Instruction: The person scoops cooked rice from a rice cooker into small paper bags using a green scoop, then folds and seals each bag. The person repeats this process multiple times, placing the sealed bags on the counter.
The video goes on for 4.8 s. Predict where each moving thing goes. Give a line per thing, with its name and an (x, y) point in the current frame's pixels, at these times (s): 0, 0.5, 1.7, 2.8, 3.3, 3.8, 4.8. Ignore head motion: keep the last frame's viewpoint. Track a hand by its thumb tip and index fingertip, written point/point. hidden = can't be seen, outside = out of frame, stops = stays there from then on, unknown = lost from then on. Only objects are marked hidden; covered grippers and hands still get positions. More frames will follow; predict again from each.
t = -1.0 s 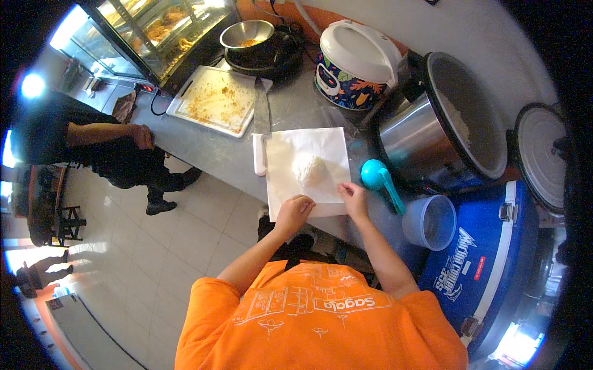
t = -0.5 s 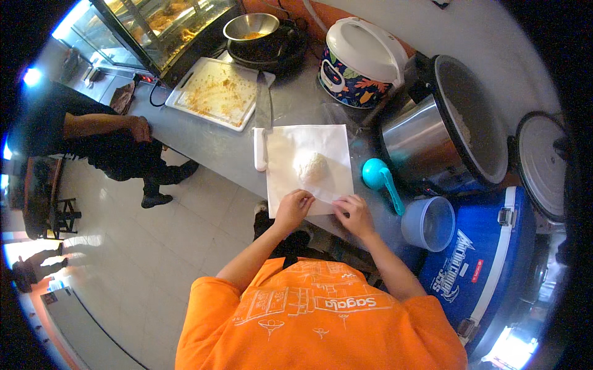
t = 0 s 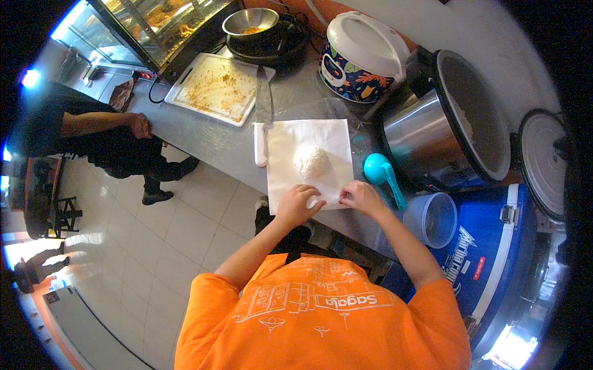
white paper wrapper with rice portion: (310, 165) (310, 164) (310, 164) (316, 178) (315, 180) (318, 176) (375, 336)
left hand: (322, 203)/(318, 196) (286, 198)/(294, 186) (324, 212)/(327, 186) (299, 194)/(301, 188) (303, 177)/(299, 177) (321, 185)/(303, 166) (349, 249)/(366, 236)
right hand: (340, 202)/(344, 198) (347, 186)/(342, 181) (325, 159)/(318, 141) (334, 195)/(334, 187) (325, 179)/(326, 176) (322, 201)/(333, 177) (384, 338)/(382, 336)

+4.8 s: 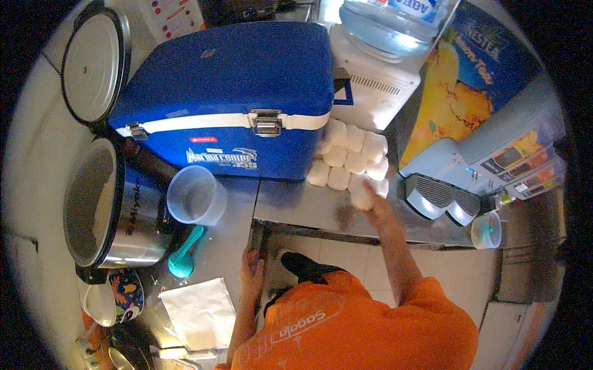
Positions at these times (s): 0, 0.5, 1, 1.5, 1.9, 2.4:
teal plastic rice scoop: (183, 258) (183, 258) (174, 260) (120, 161) (125, 207) (112, 203)
left hand: (262, 261)/(247, 246) (230, 276)/(212, 270) (218, 292)/(198, 301) (167, 253)/(136, 256) (169, 255)/(140, 249) (168, 253)/(136, 251)
right hand: (363, 186)/(364, 182) (321, 202)/(324, 191) (190, 249)/(172, 238) (134, 163)/(139, 162) (140, 206)/(141, 205) (126, 191)/(128, 185)

